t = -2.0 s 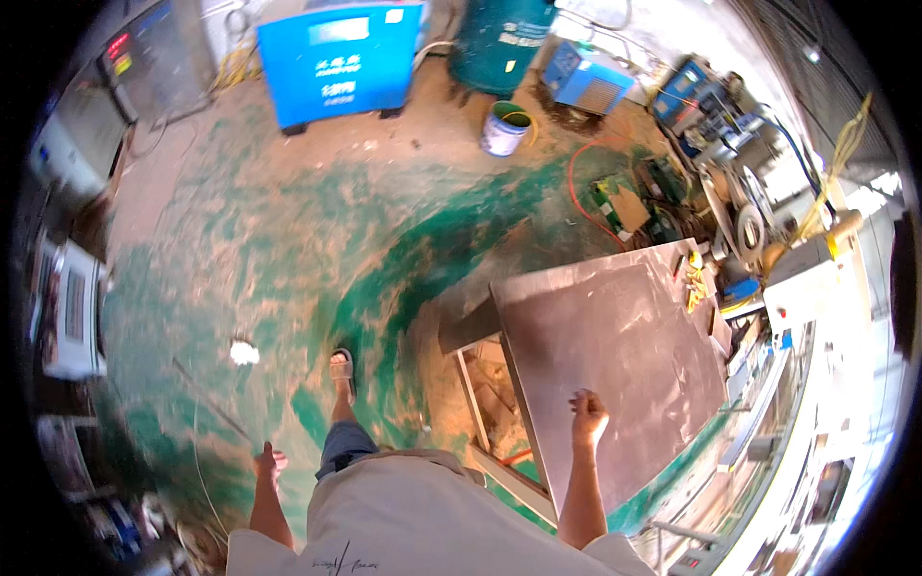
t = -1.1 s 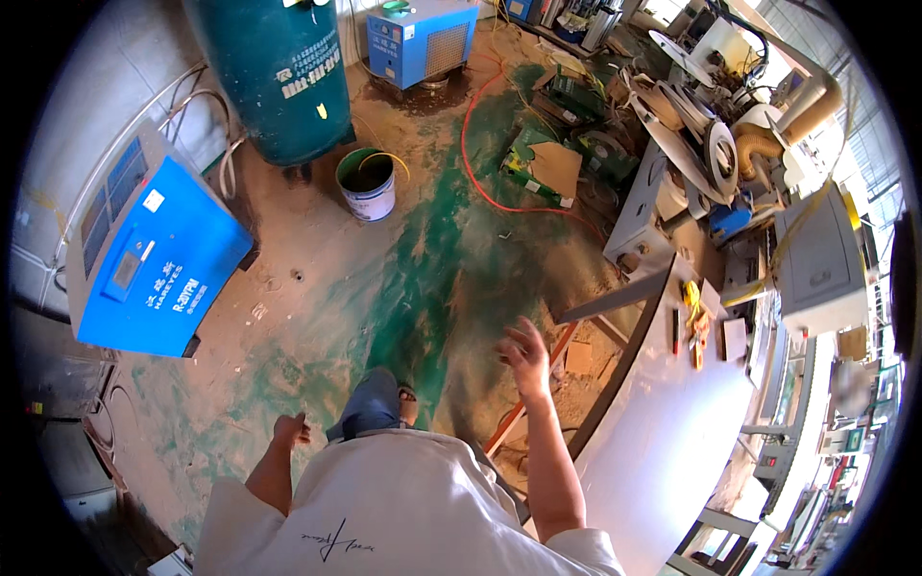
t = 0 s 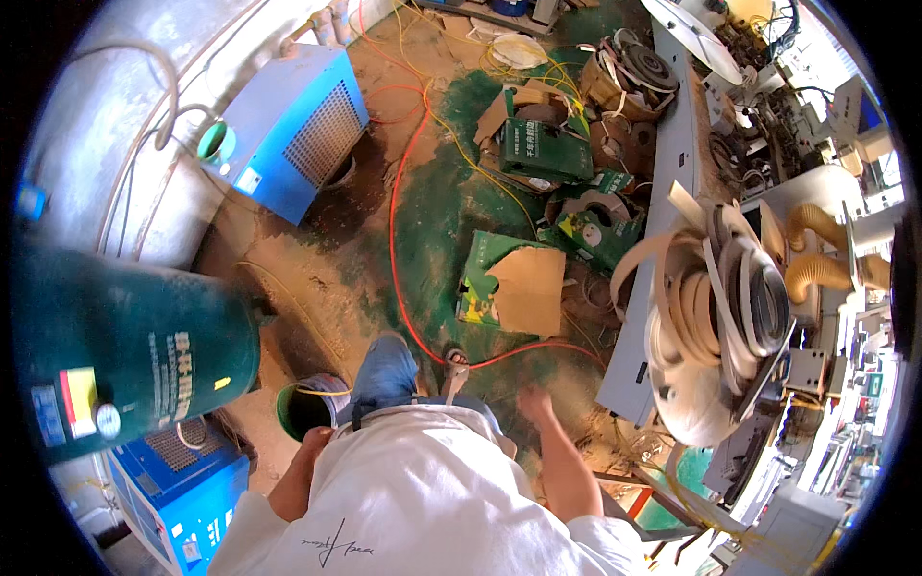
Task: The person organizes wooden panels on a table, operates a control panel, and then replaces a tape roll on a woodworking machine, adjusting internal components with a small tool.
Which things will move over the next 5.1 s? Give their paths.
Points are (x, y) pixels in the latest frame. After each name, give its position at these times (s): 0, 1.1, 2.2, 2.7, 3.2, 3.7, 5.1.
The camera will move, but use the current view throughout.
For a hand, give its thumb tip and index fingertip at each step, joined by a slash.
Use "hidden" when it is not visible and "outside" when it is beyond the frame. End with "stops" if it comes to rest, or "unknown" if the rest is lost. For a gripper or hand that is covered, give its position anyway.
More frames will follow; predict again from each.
gray-brown edge banding roll: (540, 115) (547, 94) outside outside outside outside (700, 26)
white binding strap: hidden hidden outside outside outside outside (709, 37)
white binding strap: hidden hidden outside outside outside outside (706, 33)
left hand: (335, 430)/(336, 435) (342, 103)/(339, 113) outside outside outside outside (681, 20)/(691, 26)
right hand: (518, 390)/(518, 393) (523, 118)/(553, 131) outside outside outside outside (664, 8)/(664, 11)

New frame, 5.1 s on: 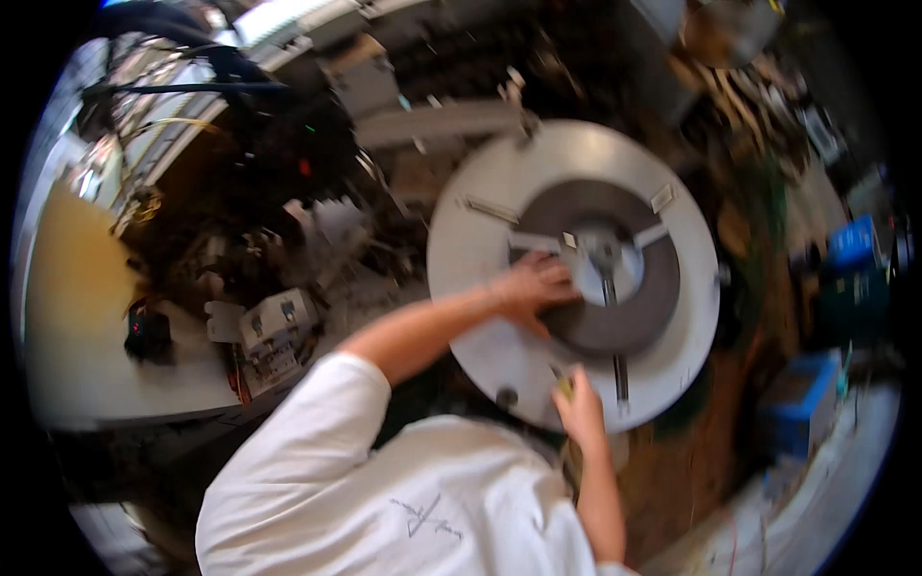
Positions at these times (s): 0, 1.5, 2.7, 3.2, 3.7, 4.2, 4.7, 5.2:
gray-brown edge banding roll: (594, 268) (605, 281) (605, 281) (605, 281) (609, 282) (624, 249) (602, 252) (592, 255)
yellow utility knife: (565, 384) (619, 390) (640, 382) (602, 347) (622, 344) (657, 318) (642, 361) (642, 349)
white binding strap: (533, 242) (607, 339) (426, 255) (383, 376) (366, 323) hidden hidden hidden
white binding strap: (650, 235) (574, 223) (574, 223) (574, 223) (567, 230) (576, 273) (606, 295) (616, 325)
left hand: (540, 334)/(580, 293) (604, 343)/(607, 341) (428, 252)/(422, 245) (390, 386)/(380, 378) (380, 334)/(375, 332) (534, 270)/(538, 255) (622, 344)/(631, 313) (618, 319)/(622, 316)
right hand: (557, 390)/(569, 380) (620, 373)/(613, 382) (633, 378)/(627, 375) (598, 349)/(589, 348) (625, 327)/(619, 331) (665, 293)/(651, 298) (646, 350)/(635, 354) (637, 347)/(630, 353)

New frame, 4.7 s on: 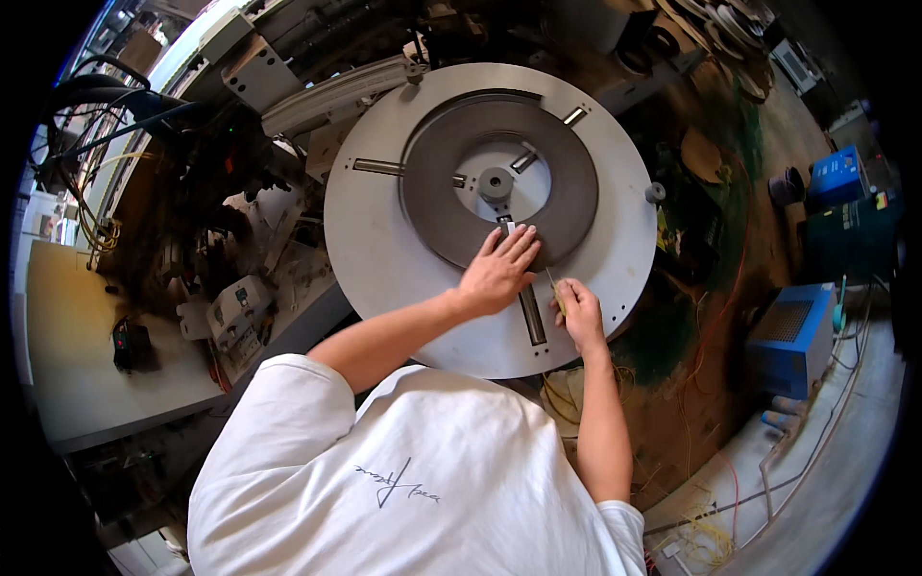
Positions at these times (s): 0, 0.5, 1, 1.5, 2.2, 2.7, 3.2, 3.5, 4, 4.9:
gray-brown edge banding roll: (498, 183) (494, 189) (494, 189) (495, 184) (408, 137) stops
yellow utility knife: (558, 294) (555, 280) (421, 323) (441, 326) stops
white binding strap: (509, 228) (533, 259) (410, 195) (282, 259) hidden hidden hidden hidden hidden hidden
short curved piece of edge banding: hidden hidden hidden hidden hidden hidden (356, 7) outside hidden hidden
left hand: (531, 277)/(535, 243) (525, 251)/(530, 247) (373, 207)/(372, 204) (274, 262)/(272, 252) (262, 188)/(245, 163) (261, 194)/(249, 166) (286, 185)/(288, 157) (369, 187)/(383, 183) (300, 189)/(302, 187) (246, 133)/(245, 132)
right hand: (562, 281)/(552, 287) (550, 279)/(547, 287) (431, 324)/(431, 313) (408, 184)/(424, 161) (253, 149)/(250, 142) (241, 198)/(237, 195) (355, 21)/(362, 29) outside (357, 211)/(357, 200) (434, 85)/(441, 83)

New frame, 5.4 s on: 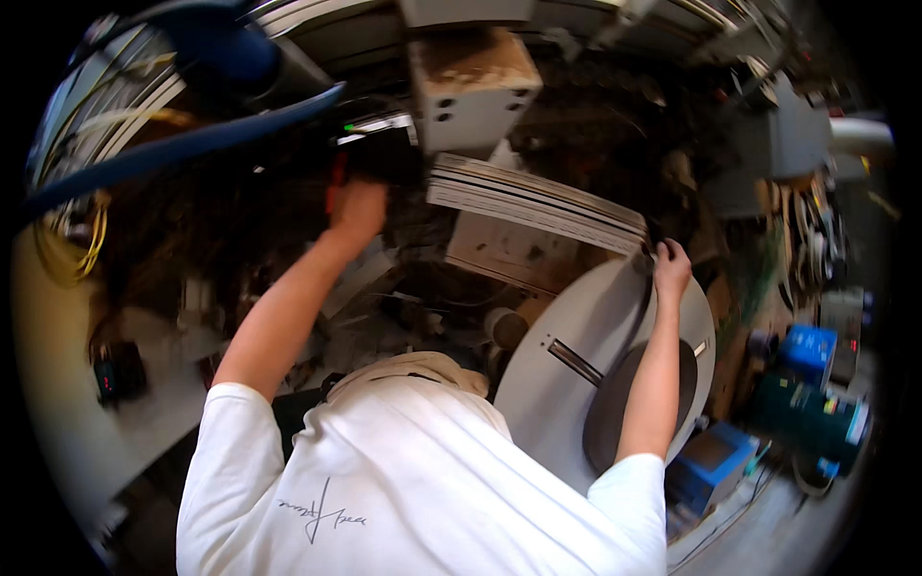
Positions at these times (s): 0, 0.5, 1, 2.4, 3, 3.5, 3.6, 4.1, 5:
red-handled screwdriver: hidden hidden hidden hidden (216, 392) (216, 392) (216, 392) (271, 430) (402, 491)
left hand: (386, 201)/(381, 196) (344, 243)/(338, 239) (328, 199)/(327, 193) (391, 213)/(379, 198) (401, 206)/(389, 185) (277, 369)/(275, 361) (250, 395)/(251, 393) (221, 369)/(219, 364) (402, 500)/(396, 497)
right hand: (659, 243)/(662, 239) (365, 227)/(351, 219) (370, 173)/(365, 167) (336, 177)/(340, 167) (339, 164)/(348, 159) (338, 318)/(335, 307) (364, 392)/(363, 383) (411, 481)/(415, 477) (423, 503)/(415, 493)

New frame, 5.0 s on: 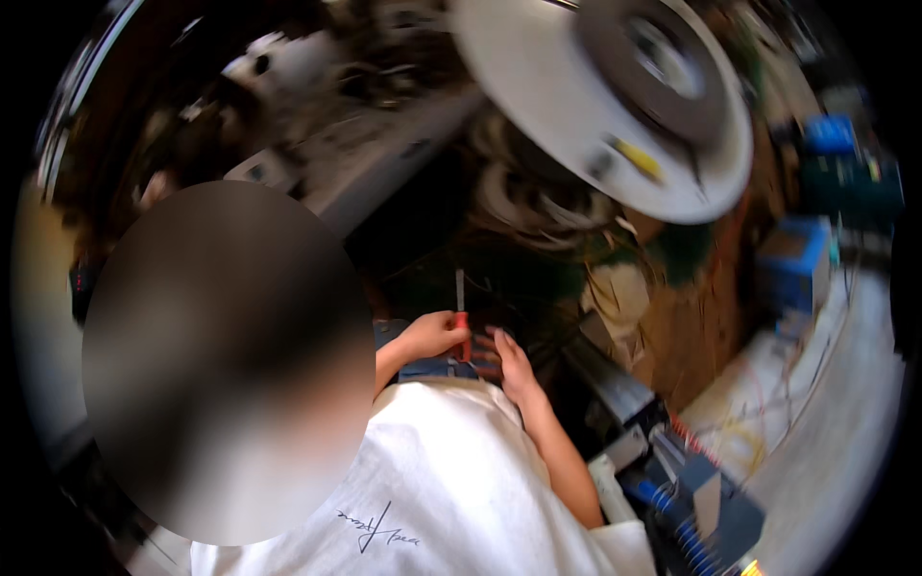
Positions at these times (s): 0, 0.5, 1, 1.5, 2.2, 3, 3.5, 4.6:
red-handled screwdriver: (461, 320) (639, 311) (594, 390) (351, 308) (265, 351) (188, 438) (173, 474) (180, 502)
left hand: (465, 332)/(457, 336) (623, 298)/(608, 304) (679, 343)/(674, 329) (494, 441)/(502, 432) (407, 453)/(413, 446) (291, 500)/(300, 500) (225, 515)/(231, 515) (145, 466)/(143, 466)
right hand: (500, 335)/(487, 331) (639, 301)/(636, 305) (601, 376)/(597, 374) (363, 327)/(366, 319) (275, 360)/(273, 355) (191, 443)/(192, 439) (173, 475)/(176, 473) (181, 507)/(182, 506)

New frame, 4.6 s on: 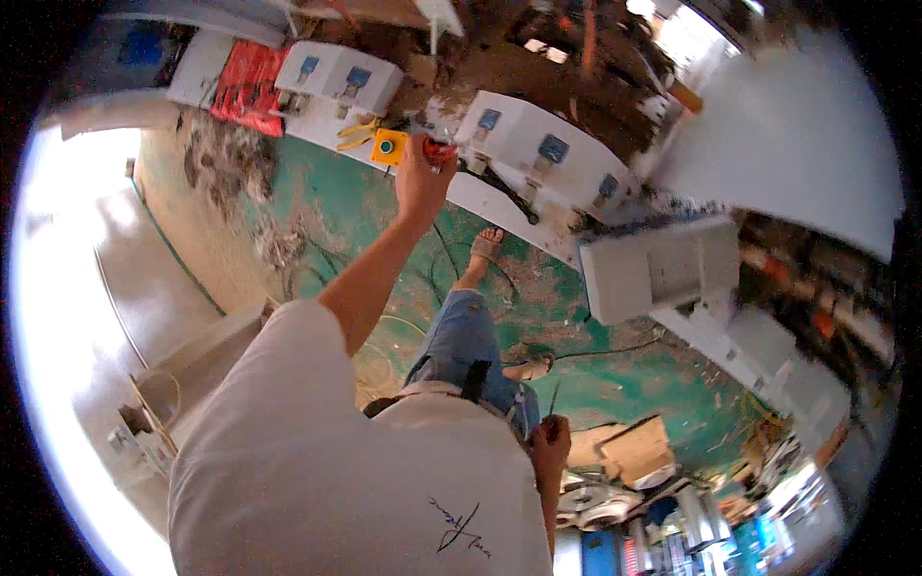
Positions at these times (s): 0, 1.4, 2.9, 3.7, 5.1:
red-handled screwdriver: (552, 415) (678, 530) (738, 518) (702, 547) hidden
hex key set in orange holder: (436, 150) (688, 514) (760, 539) (766, 542) hidden
left hand: (454, 160)/(433, 141) (679, 523)/(692, 512) (758, 546)/(757, 538) (766, 544)/(763, 543) (793, 501)/(790, 500)
right hand: (538, 426)/(544, 425) (683, 526)/(682, 520) (740, 517)/(740, 516) (702, 546)/(703, 547) (767, 522)/(766, 523)

